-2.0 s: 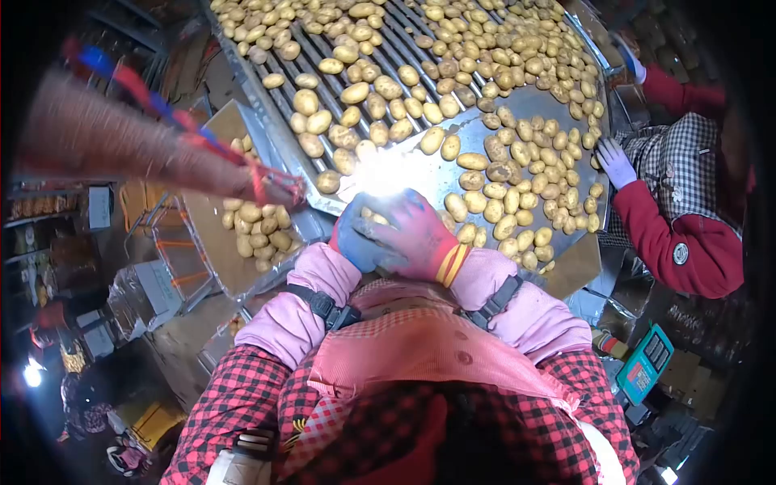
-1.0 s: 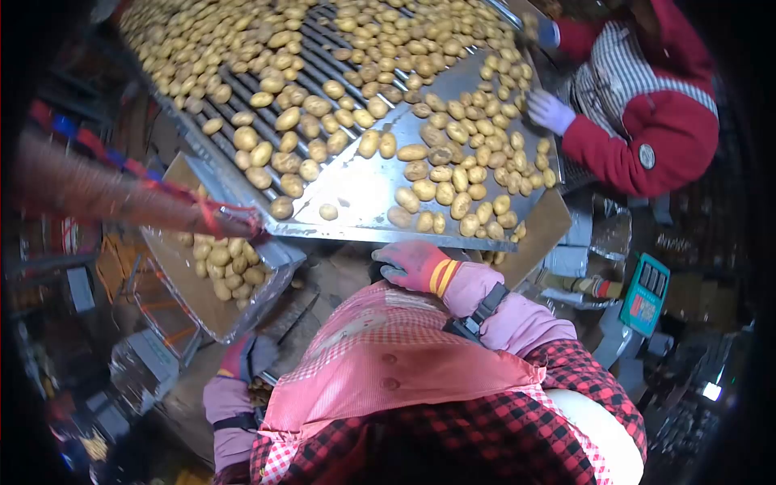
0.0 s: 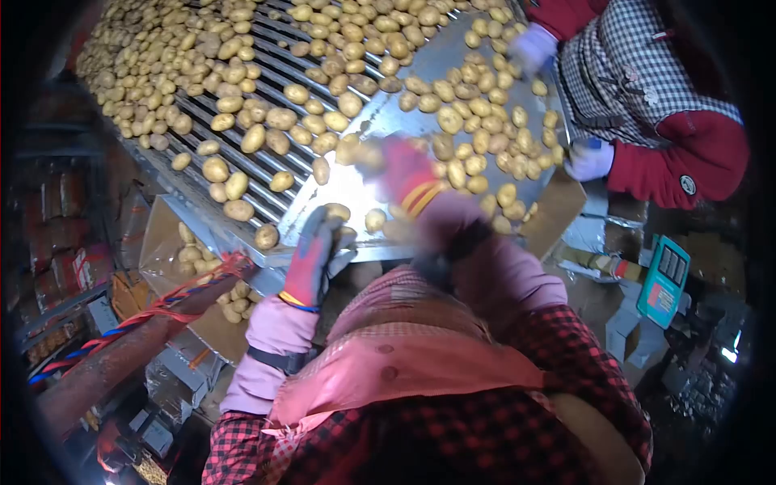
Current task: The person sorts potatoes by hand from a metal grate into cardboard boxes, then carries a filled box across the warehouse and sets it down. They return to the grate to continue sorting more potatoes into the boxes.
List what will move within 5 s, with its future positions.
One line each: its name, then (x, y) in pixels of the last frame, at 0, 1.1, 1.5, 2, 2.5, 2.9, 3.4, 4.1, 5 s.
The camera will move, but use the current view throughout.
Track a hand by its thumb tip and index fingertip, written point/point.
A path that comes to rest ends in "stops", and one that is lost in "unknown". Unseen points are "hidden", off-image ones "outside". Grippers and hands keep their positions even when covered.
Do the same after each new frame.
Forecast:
large blemished potato: hidden hidden (403, 41) (388, 96) (292, 244) (286, 267) (284, 270) (246, 351) (94, 329)
small brownish potato: hidden hidden hidden hidden (316, 233) (306, 256) (307, 257) (263, 330) (102, 316)
left hand: (324, 231)/(324, 213) (259, 286)/(286, 277) (289, 239)/(314, 237) (287, 233)/(315, 236) (284, 212)/(316, 202) (270, 235)/(305, 224) (267, 237)/(303, 223) (233, 325)/(252, 302) (131, 329)/(141, 305)
right hand: (362, 177)/(372, 153) (389, 99)/(389, 79) (355, 103)/(357, 94) (389, 106)/(377, 104) (376, 84)/(378, 52) (395, 73)/(405, 56) (366, 56)/(368, 47) (359, 91)/(362, 66) (336, 234)/(320, 218)

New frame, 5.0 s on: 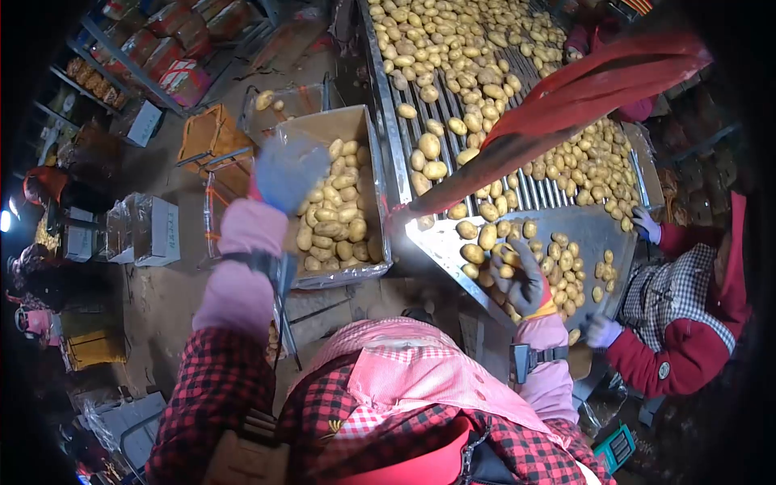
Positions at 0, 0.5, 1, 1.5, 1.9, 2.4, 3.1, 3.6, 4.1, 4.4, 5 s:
few small yellow potatoes: (507, 261) (264, 312) hidden hidden hidden hidden hidden hidden hidden hidden hidden
left hand: (290, 147)/(316, 146) (276, 315)/(280, 299) (313, 229)/(324, 234) (336, 159)/(342, 165) (364, 209)/(374, 220) (479, 251)/(488, 218) (501, 196)/(495, 171) (466, 218)/(472, 192) (460, 202)/(460, 184) (451, 209)/(451, 191) (460, 212)/(463, 194)
right hand: (523, 257)/(513, 243) (416, 282)/(405, 277) (474, 313)/(464, 305) (502, 356)/(497, 347) (532, 274)/(539, 262) (489, 277)/(499, 251) (513, 284)/(524, 265) (550, 257)/(568, 239) (570, 127)/(582, 122) (555, 125)/(568, 121) (545, 197)/(559, 191)

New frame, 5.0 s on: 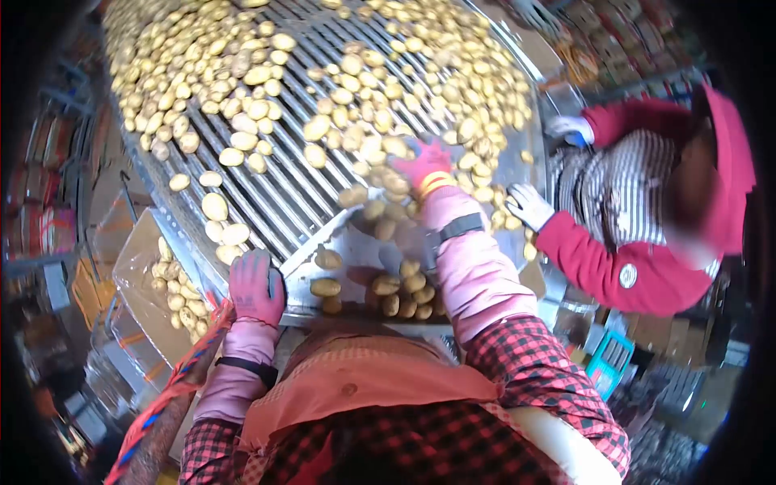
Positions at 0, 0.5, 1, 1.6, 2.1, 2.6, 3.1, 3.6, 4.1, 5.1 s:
large round yellow potato: hidden hidden hidden hidden hidden (353, 263) (353, 263) (353, 263) (353, 278) (354, 322)
large oval yellow potato: hidden hidden hidden hidden hidden (376, 277) (376, 277) (376, 277) (374, 295) (368, 343)
left hand: (275, 274)/(266, 253) (281, 279)/(271, 259) (281, 279)/(274, 259) (278, 277)/(272, 257) (283, 279)/(278, 260) (372, 327)/(382, 334) (408, 352)/(409, 317) (304, 306)/(301, 277) (287, 330)/(280, 307) (307, 372)/(296, 338)
right hand: (386, 163)/(405, 137) (364, 316)/(360, 284) (386, 318)/(385, 288) (424, 149)/(442, 125) (420, 190)/(396, 189) (365, 348)/(376, 326) (417, 365)/(414, 351) (437, 353)/(438, 339) (353, 271)/(334, 247) (376, 322)/(337, 313)

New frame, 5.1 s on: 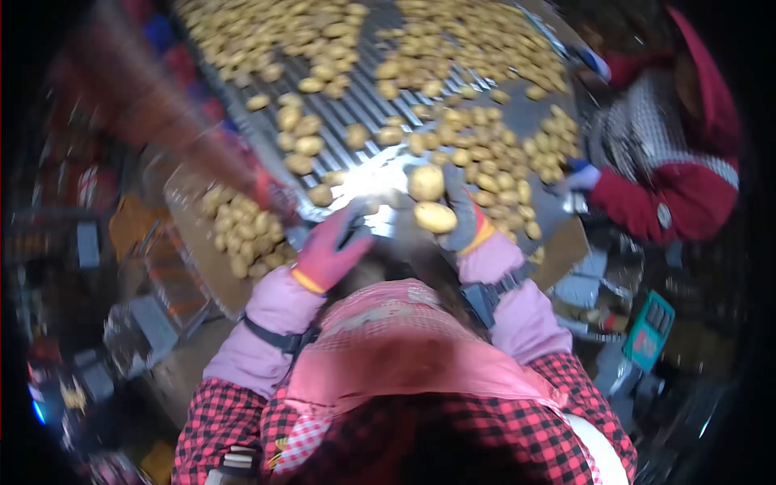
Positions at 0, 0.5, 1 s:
large round yellow potato: (426, 183) (306, 290) hidden
large oval yellow potato: (434, 217) (336, 302) (280, 262)
left hand: (369, 242)/(363, 206) (299, 311)/(302, 299) (243, 257)/(252, 240)
right hand: (449, 172)/(409, 180) (301, 281)/(300, 291) (274, 220)/(260, 248)

